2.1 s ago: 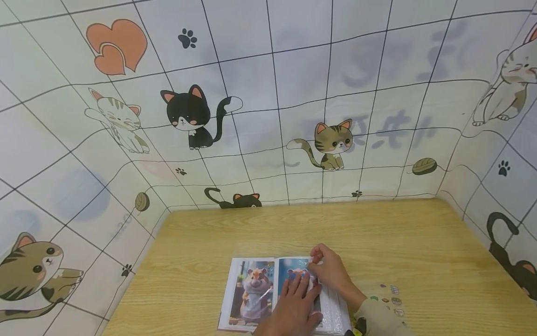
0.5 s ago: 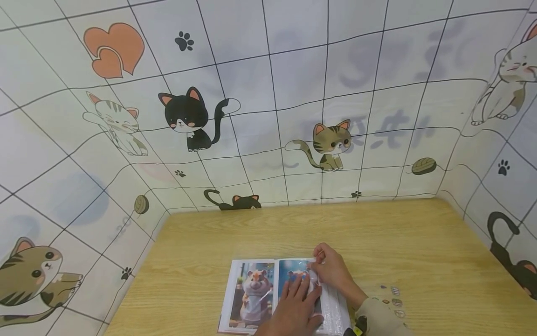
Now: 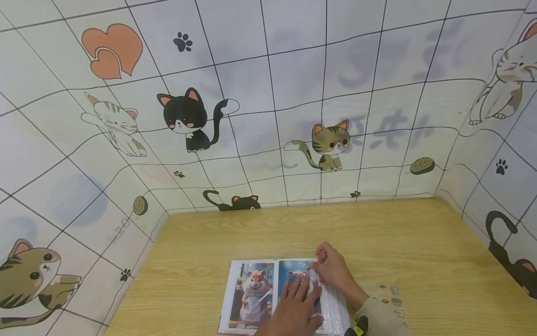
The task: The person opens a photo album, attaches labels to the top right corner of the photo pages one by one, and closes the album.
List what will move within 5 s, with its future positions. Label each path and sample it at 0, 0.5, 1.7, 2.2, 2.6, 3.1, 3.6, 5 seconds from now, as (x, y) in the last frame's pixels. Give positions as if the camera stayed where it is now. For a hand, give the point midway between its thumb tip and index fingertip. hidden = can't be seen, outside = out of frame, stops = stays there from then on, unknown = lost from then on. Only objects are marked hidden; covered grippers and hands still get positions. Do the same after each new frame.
right hand: (317, 260) (319, 260) (323, 262) (338, 265) (344, 270) (340, 282) (341, 288) (341, 290)

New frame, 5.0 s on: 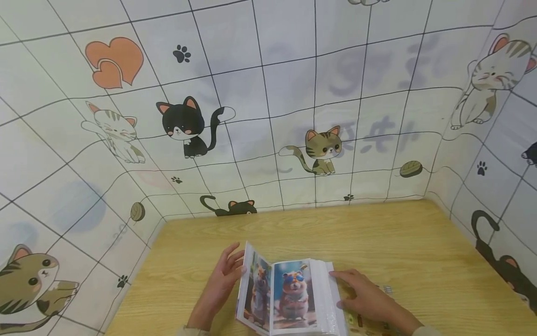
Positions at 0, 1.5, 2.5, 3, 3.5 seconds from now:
white photo album: (285, 297) (304, 294) (307, 296) (307, 297) hidden
left hand: (246, 256) (299, 248) (314, 260) (315, 262) unknown

